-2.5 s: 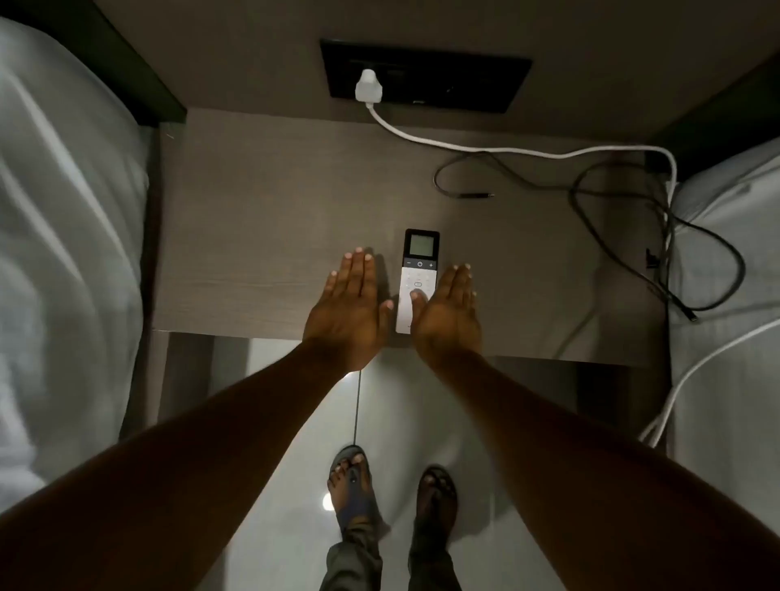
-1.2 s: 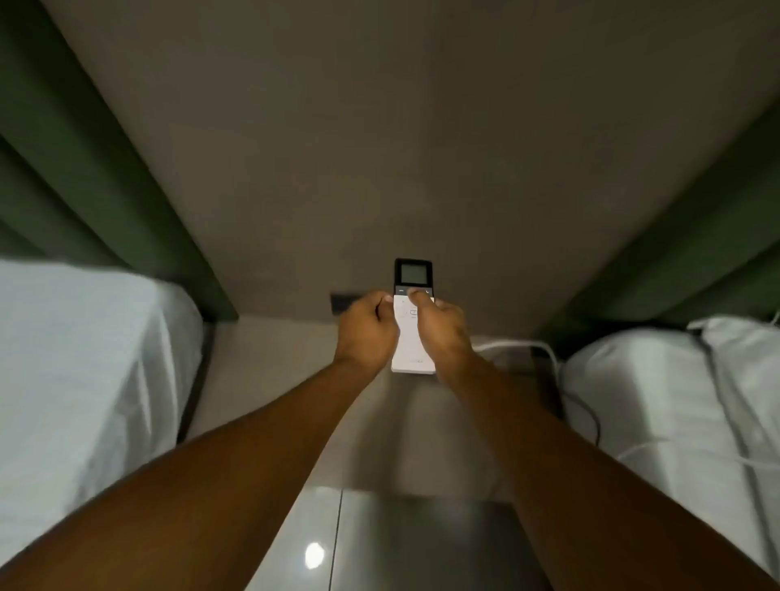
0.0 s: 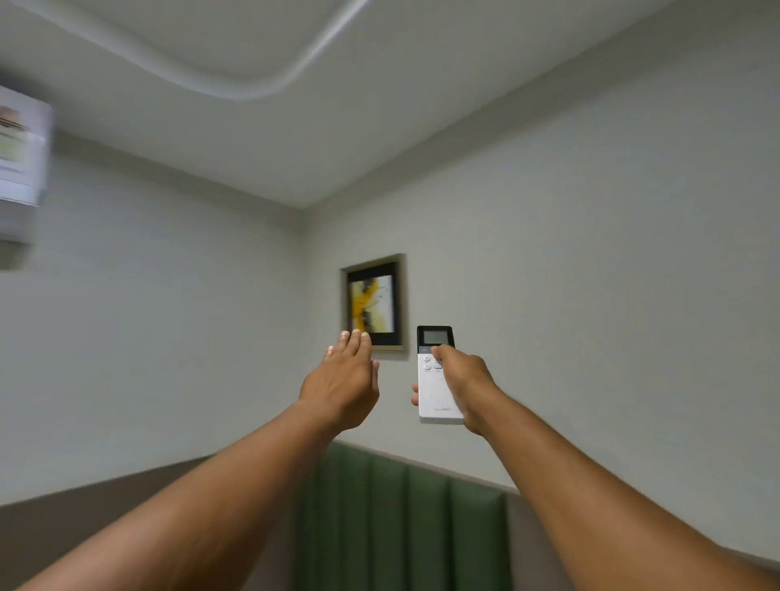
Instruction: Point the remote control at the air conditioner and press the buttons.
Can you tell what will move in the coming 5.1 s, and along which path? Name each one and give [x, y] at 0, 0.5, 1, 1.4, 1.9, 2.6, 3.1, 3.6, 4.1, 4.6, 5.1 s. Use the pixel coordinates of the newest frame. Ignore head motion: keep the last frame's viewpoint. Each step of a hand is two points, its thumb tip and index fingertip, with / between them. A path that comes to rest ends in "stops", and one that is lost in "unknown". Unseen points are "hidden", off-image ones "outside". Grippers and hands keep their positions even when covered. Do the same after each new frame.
white and black air conditioner remote: [439, 373] outside outside outside outside outside outside outside outside outside outside
left hand: [357, 356]/[347, 327] outside outside outside outside outside outside unknown
right hand: [416, 359]/[407, 372] outside outside outside outside outside outside outside outside outside outside

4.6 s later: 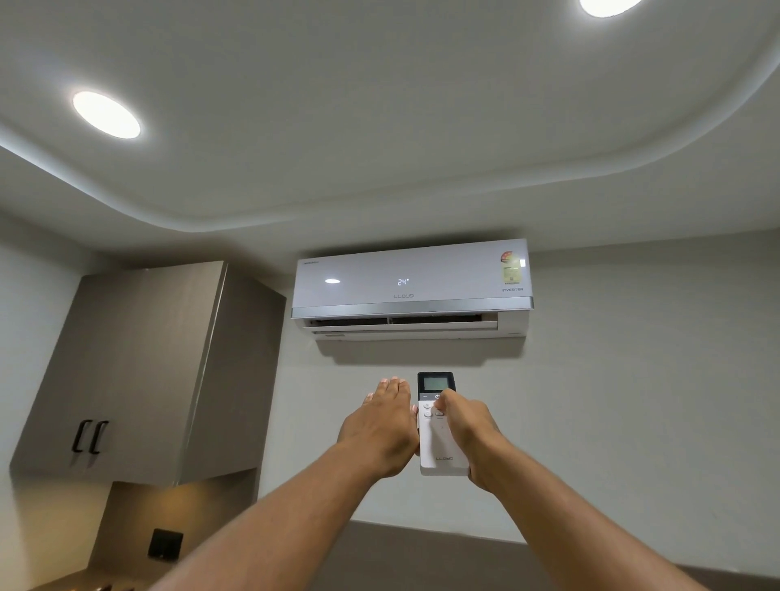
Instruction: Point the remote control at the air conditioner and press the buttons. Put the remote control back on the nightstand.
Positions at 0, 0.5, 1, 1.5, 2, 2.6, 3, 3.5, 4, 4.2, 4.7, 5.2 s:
white and black air conditioner remote: [441, 423] [440, 422] [437, 420] [437, 421] [438, 421] [430, 419] [429, 419] [429, 417] [450, 425] [547, 437] outside hidden
left hand: [413, 405]/[403, 378] [413, 404]/[402, 377] [411, 402]/[399, 375] [410, 404]/[398, 377] [411, 404]/[400, 376] [404, 403]/[393, 375] [402, 402]/[390, 374] [382, 392]/[375, 366] [418, 414]/[430, 425] [524, 433]/[537, 439] outside unknown
right hand: [438, 407]/[429, 416] [438, 406]/[430, 415] [435, 404]/[427, 414] [434, 406]/[427, 416] [436, 407]/[429, 417] [427, 405]/[419, 414] [424, 407]/[414, 415] [427, 403]/[417, 411] [454, 416]/[446, 418] [559, 430]/[549, 428] outside unknown

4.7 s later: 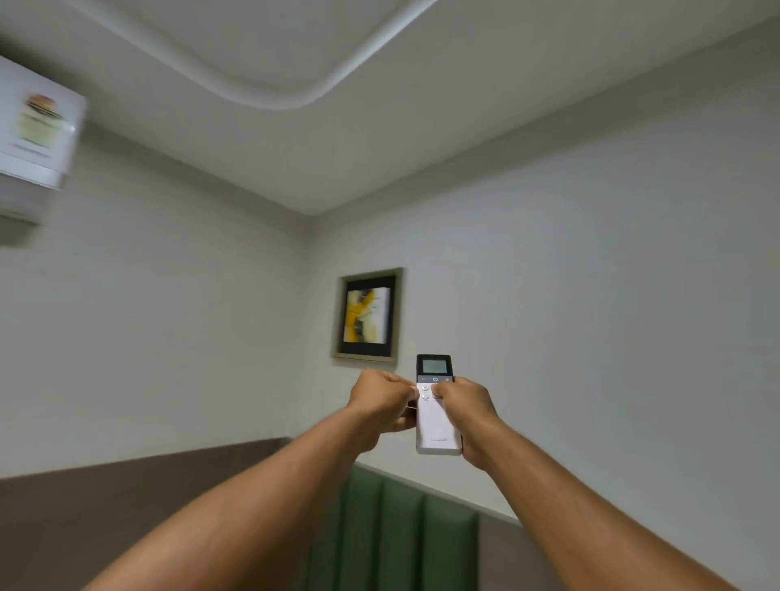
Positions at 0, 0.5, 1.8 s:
white and black air conditioner remote: [438, 403] [767, 434] outside
left hand: [413, 394]/[419, 394] [727, 422]/[743, 423] outside
right hand: [441, 393]/[434, 386] outside/[763, 415] outside

